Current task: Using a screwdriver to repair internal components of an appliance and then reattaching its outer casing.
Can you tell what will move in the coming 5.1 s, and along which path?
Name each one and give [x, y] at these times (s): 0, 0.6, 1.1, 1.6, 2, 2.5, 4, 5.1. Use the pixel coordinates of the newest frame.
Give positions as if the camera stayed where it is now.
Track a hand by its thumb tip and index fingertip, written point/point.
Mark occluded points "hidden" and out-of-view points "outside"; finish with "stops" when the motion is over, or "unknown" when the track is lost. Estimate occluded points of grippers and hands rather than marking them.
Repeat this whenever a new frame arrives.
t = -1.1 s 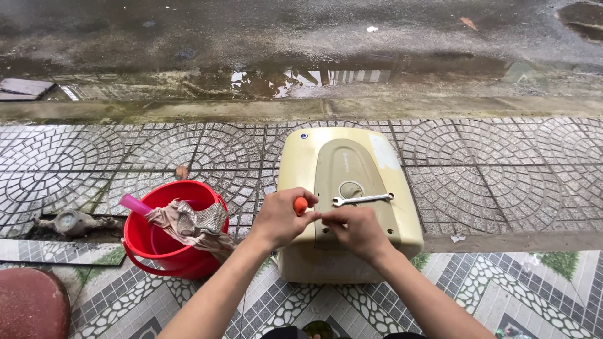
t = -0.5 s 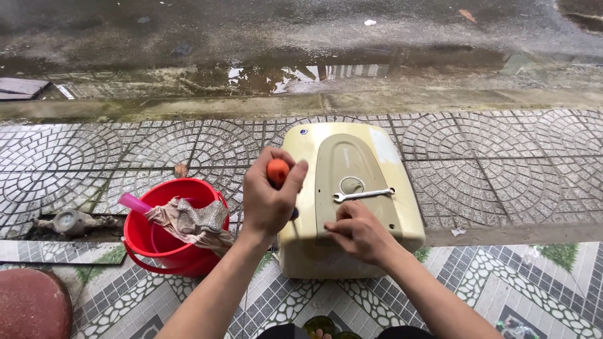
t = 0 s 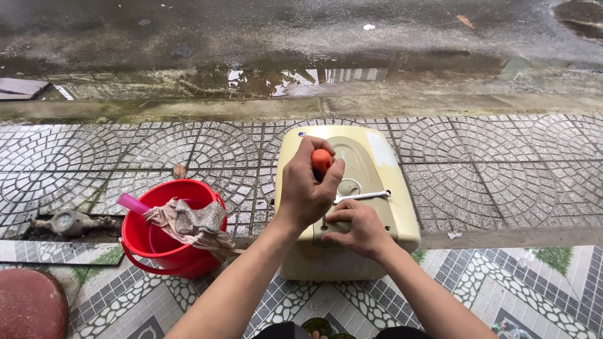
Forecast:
orange-handled screwdriver: [321, 164] [318, 165] [296, 166] [299, 165] [340, 157] [348, 169] [346, 177] [349, 166]
left hand: [337, 161]/[331, 157] [333, 161]/[328, 158] [309, 155]/[303, 155] [312, 157]/[307, 156] [355, 155]/[345, 145] [362, 173]/[370, 146] [364, 159]/[373, 143] [354, 150]/[366, 139]
right hand: [323, 237]/[325, 220] [324, 238]/[325, 226] [323, 238]/[327, 231] [323, 237]/[328, 231] [321, 237]/[332, 231] [337, 209]/[338, 193] [358, 247]/[348, 212] [335, 207]/[333, 174]

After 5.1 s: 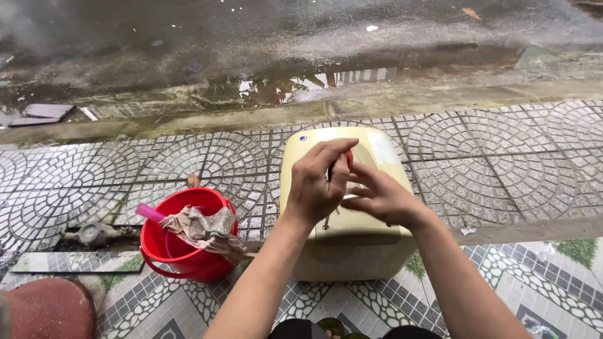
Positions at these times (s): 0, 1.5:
right hand: [334, 208]/[331, 176] [341, 175]/[343, 166]

